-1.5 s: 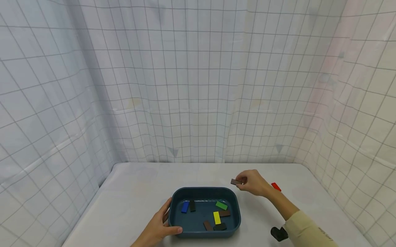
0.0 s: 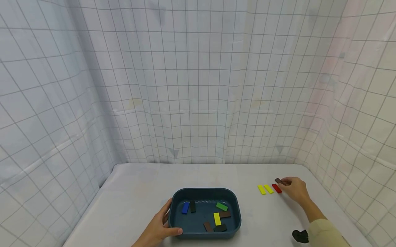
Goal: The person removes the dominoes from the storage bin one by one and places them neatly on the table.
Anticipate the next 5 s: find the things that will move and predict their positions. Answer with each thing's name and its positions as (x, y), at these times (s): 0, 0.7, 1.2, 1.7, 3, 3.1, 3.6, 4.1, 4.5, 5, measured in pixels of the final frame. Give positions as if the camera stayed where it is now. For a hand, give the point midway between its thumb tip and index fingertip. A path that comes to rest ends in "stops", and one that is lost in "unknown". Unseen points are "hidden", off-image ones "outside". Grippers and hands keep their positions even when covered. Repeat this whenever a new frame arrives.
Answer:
brown domino: (280, 182) (283, 187) stops
right hand: (274, 184) (279, 189) (279, 188) (278, 185) (250, 175) (248, 175) (231, 176) (210, 183) (198, 192) (187, 203)

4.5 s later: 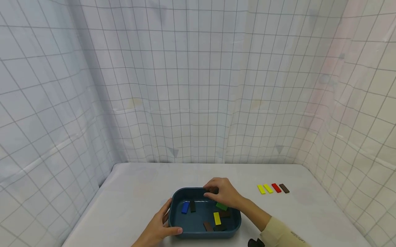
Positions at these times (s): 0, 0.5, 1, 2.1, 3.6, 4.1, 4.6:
black domino: (192, 206) (192, 206) (193, 207) (195, 204) (215, 189) (226, 185) (241, 185)
right hand: (197, 192) (187, 202) (185, 208) (191, 205) (211, 191) (223, 188) (237, 187)

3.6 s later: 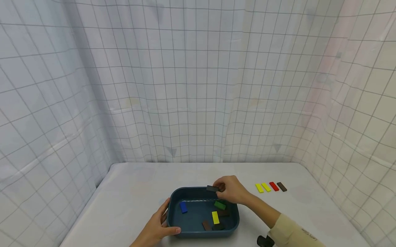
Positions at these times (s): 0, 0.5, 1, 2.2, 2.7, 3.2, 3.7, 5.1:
black domino: (213, 189) (224, 185) (239, 184) (264, 198) stops
right hand: (209, 190) (221, 187) (235, 186) (260, 201) (260, 204) (260, 204) (255, 197) (219, 188)

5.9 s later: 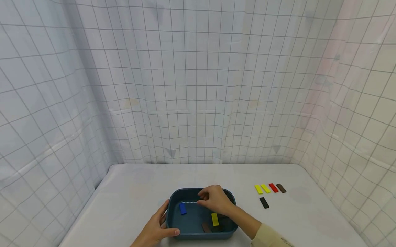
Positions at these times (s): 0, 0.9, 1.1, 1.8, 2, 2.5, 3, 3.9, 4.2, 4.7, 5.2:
blue domino: (183, 209) (183, 209) (183, 207) (182, 207) (183, 205) (186, 205) (193, 201) (213, 198) (220, 195) (231, 190) (247, 188)
right hand: (192, 199) (178, 208) (177, 212) (179, 207) (181, 206) (184, 206) (190, 202) (210, 199) (217, 196) (227, 193) (244, 192)

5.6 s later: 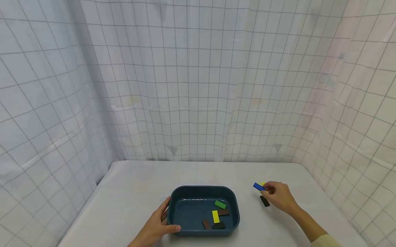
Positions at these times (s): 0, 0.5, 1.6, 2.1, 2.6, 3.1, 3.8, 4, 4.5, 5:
blue domino: (259, 187) (267, 194) (272, 199) stops
right hand: (256, 190) (263, 197) (268, 204) (268, 204) (265, 199) (250, 192) (221, 192) (211, 198) (198, 206) (197, 214)

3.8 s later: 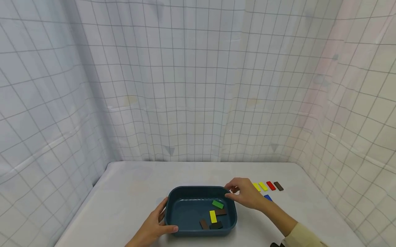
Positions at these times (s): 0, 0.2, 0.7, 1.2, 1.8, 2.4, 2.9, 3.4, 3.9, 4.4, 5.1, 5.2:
brown domino: (204, 224) (204, 224) (204, 224) (204, 224) (204, 223) (198, 215) (200, 207) (204, 202) (209, 197) (215, 195) (228, 191) (231, 190)
right hand: (218, 192) (208, 198) (195, 206) (195, 214) (196, 221) (196, 213) (198, 206) (202, 201) (207, 198) (213, 195) (226, 192) (228, 192)

